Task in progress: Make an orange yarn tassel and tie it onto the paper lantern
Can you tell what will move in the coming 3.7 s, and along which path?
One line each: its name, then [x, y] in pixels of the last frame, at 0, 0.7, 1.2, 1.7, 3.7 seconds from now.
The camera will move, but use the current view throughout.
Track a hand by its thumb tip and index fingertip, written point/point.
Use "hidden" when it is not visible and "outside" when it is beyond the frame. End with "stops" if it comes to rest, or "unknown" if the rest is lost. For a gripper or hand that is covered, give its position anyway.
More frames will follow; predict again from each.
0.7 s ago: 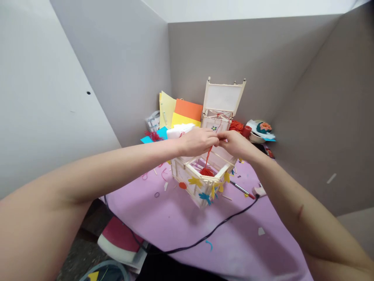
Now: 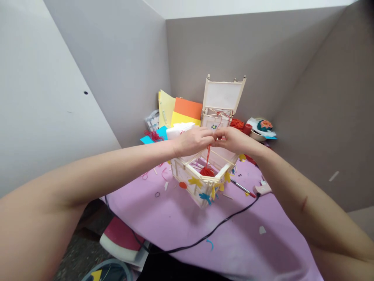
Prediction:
paper lantern with butterflies: [203, 175] [206, 172] [208, 170] [214, 147] [234, 110]
orange yarn tassel: [207, 171] [207, 169] [206, 171] [209, 140] [233, 70]
left hand: [211, 142]/[211, 146] [203, 147]/[210, 153] [210, 153]/[204, 156] [202, 120]/[198, 122] [222, 70]/[224, 61]
right hand: [212, 143]/[213, 145] [215, 135]/[216, 138] [214, 129]/[213, 132] [213, 89]/[213, 94] [243, 20]/[249, 21]

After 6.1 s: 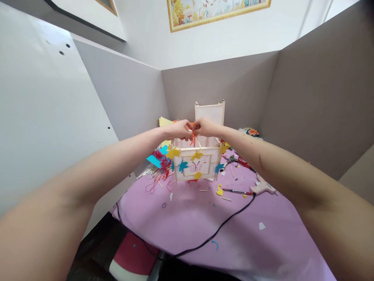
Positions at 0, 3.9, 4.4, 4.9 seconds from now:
orange yarn tassel: [193, 182] hidden [203, 170] [202, 189]

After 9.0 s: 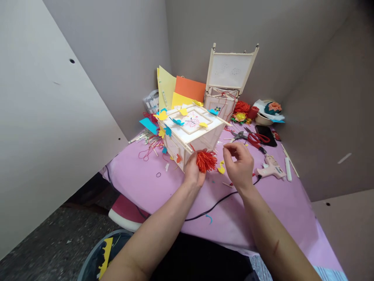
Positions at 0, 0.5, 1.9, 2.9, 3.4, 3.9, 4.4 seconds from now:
orange yarn tassel: [206, 161] [205, 160] [208, 162] [209, 161] [208, 163] [209, 168] [205, 162]
left hand: [198, 151]/[202, 152] [203, 152]/[203, 151] [203, 152]/[202, 153] [204, 152]/[202, 152] [205, 152]/[203, 152] [209, 157]/[207, 154] [214, 171]/[216, 178]
right hand: [222, 152]/[219, 150] [216, 157]/[216, 150] [215, 152]/[214, 152] [217, 160]/[217, 149] [215, 164]/[215, 153] [197, 153]/[200, 157] [194, 147]/[196, 149]

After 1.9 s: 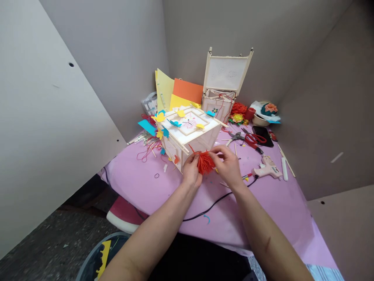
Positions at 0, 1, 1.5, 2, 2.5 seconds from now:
left hand: [201, 152]/[200, 153] [202, 153]/[200, 153] [202, 152]/[201, 152] [207, 158]/[205, 154] [211, 171]/[214, 178]
right hand: [212, 153]/[211, 152] [214, 160]/[214, 149] [212, 164]/[212, 153] [195, 153]/[197, 157] [192, 147]/[194, 149]

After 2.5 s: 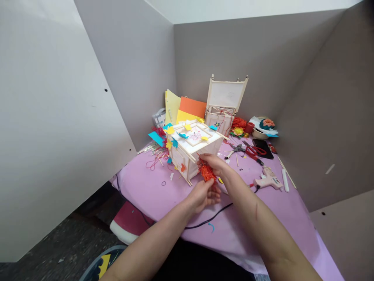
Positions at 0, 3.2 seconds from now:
right hand: [198, 157]/[199, 159] [217, 130]/[215, 127]

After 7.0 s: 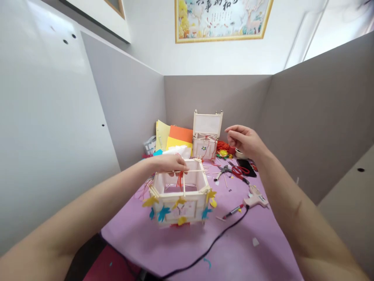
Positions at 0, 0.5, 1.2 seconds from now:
orange yarn tassel: [177, 226] [174, 193] [174, 193]
left hand: [190, 172]/[185, 176] [177, 170]/[181, 161] [163, 152]/[167, 151]
right hand: [230, 134]/[228, 134] [208, 106]/[208, 106] [202, 120]/[202, 118]

